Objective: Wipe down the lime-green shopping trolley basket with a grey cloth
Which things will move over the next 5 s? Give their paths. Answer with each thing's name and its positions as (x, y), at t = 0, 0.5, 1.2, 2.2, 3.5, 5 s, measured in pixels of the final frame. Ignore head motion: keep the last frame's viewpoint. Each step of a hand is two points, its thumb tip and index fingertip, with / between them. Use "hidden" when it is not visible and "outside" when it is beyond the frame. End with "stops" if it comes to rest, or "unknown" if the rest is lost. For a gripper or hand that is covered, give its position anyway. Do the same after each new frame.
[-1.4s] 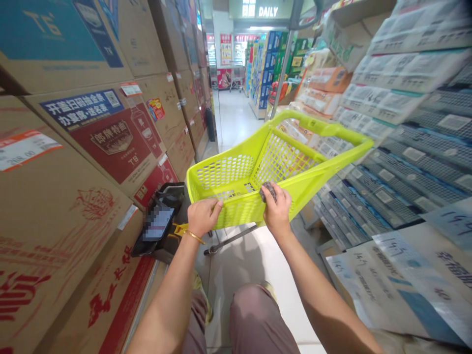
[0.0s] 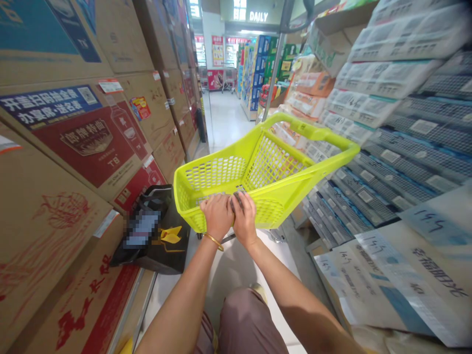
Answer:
grey cloth: (237, 201) (269, 191) (271, 186) (278, 187) (289, 185) (261, 188)
left hand: (231, 198)/(231, 203) (232, 198)/(232, 201) (232, 196)/(232, 201) (233, 198)/(233, 201) (233, 196)/(230, 202) (242, 181)/(238, 188)
right hand: (237, 209)/(233, 195) (268, 198)/(262, 186) (272, 193)/(266, 186) (279, 194)/(272, 185) (289, 192)/(287, 181) (259, 197)/(253, 194)

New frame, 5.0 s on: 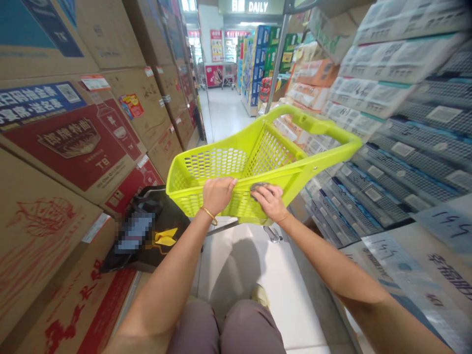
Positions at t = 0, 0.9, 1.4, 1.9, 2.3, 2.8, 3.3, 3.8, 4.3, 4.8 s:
lime-green shopping trolley: (249, 171) (253, 172) (253, 173) (251, 172) (249, 172) (246, 171) (245, 171) (247, 172) (242, 173) (238, 172)
grey cloth: (258, 188) (247, 197) (247, 198) (247, 202) (241, 202) (231, 201) (228, 204) (225, 205) (220, 205) (217, 210)
left hand: (236, 181)/(232, 188) (237, 183)/(235, 188) (241, 184)/(238, 189) (240, 185)/(238, 190) (218, 193)/(216, 190) (211, 194)/(211, 195) (211, 194)/(212, 195) (212, 194)/(212, 195) (199, 201)/(198, 195) (196, 198)/(197, 198)
right hand: (256, 197)/(249, 195) (245, 204)/(239, 201) (246, 204)/(240, 201) (240, 210)/(236, 209) (240, 210)/(234, 207) (229, 209)/(223, 208) (228, 212)/(222, 210) (221, 215)/(217, 215) (221, 213)/(213, 210) (216, 219)/(211, 218)

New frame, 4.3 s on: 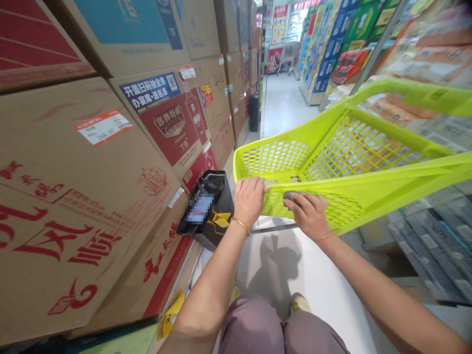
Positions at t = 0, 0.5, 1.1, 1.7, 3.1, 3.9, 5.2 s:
grey cloth: (291, 198) (280, 202) (276, 193) (268, 189) (271, 190) (293, 188) (321, 185)
left hand: (270, 189)/(267, 183) (265, 185)/(262, 185) (264, 184)/(264, 182) (261, 185)/(264, 184) (267, 185)/(265, 184) (267, 181)/(260, 183) (294, 179)/(284, 179)
right hand: (289, 207)/(282, 202) (278, 211)/(272, 210) (273, 202)/(267, 200) (268, 198)/(260, 192) (271, 199)/(263, 195) (291, 197)/(285, 194) (327, 193)/(319, 187)

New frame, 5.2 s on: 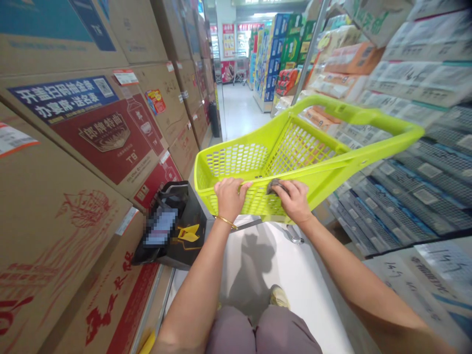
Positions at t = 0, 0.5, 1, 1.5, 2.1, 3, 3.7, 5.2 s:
lime-green shopping trolley: (280, 165) (284, 165) (280, 166) (280, 169) (283, 172) (282, 169) (285, 168) (293, 169)
grey cloth: (274, 186) (254, 182) (308, 178) (266, 182) (283, 185) (288, 183) (309, 191) (335, 200)
left hand: (250, 183)/(244, 185) (247, 183)/(243, 186) (244, 180)/(238, 184) (235, 178)/(229, 183) (264, 182)/(268, 181) (280, 179)/(277, 178) (277, 170)/(271, 177) (314, 179)/(304, 184)
right hand: (280, 192)/(273, 188) (252, 194)/(243, 186) (309, 184)/(301, 174) (263, 193)/(255, 183) (282, 194)/(275, 179) (284, 190)/(279, 178) (313, 198)/(306, 183) (343, 205)/(341, 188)

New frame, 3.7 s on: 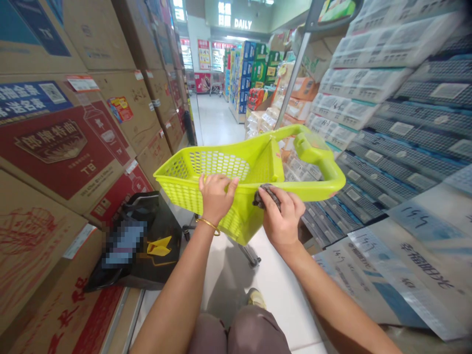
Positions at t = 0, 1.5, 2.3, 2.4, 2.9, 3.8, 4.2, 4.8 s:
lime-green shopping trolley: (247, 177) (252, 178) (251, 181) (251, 180) (251, 182) (256, 171) (254, 172) (252, 170)
grey cloth: (264, 196) (280, 203) (305, 210) (317, 215) (299, 228) (278, 215) (298, 194) (267, 211)
left hand: (240, 178)/(236, 184) (267, 185)/(262, 190) (263, 187)/(255, 199) (257, 187)/(250, 200) (285, 198)/(283, 220) (260, 191)/(253, 214) (248, 188)/(233, 214) (251, 198)/(247, 224)
right hand: (268, 202)/(260, 189) (287, 206)/(282, 193) (315, 217)/(310, 198) (326, 222)/(323, 200) (300, 235)/(297, 211) (274, 220)/(270, 202) (295, 193)/(293, 183) (262, 214)/(260, 199)

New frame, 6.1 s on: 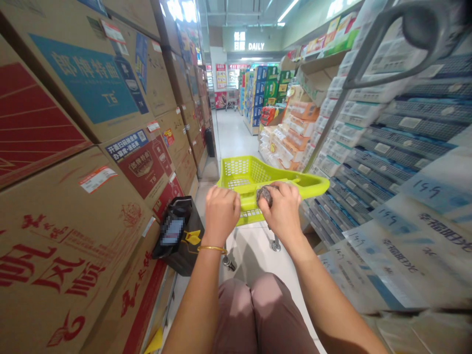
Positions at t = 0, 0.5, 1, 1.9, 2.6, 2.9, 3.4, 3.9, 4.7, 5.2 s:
grey cloth: (265, 196) (265, 196) (258, 190) (250, 195) (276, 199) (270, 201) (295, 203) (270, 200) (260, 198) (296, 199)
left hand: (239, 197)/(240, 204) (259, 196)/(255, 193) (251, 193)/(250, 197) (242, 191)/(241, 200) (260, 193)/(262, 183) (264, 195)/(268, 192) (266, 196)/(267, 193) (261, 194)/(265, 192) (253, 188)/(256, 188) (252, 185)/(256, 185)
right hand: (263, 197)/(262, 190) (267, 195)/(264, 186) (260, 193)/(258, 184) (250, 198)/(250, 188) (276, 200)/(277, 190) (270, 205)/(269, 193) (297, 202)/(297, 193) (270, 203)/(270, 192) (259, 201)/(259, 189) (295, 196)/(293, 188)

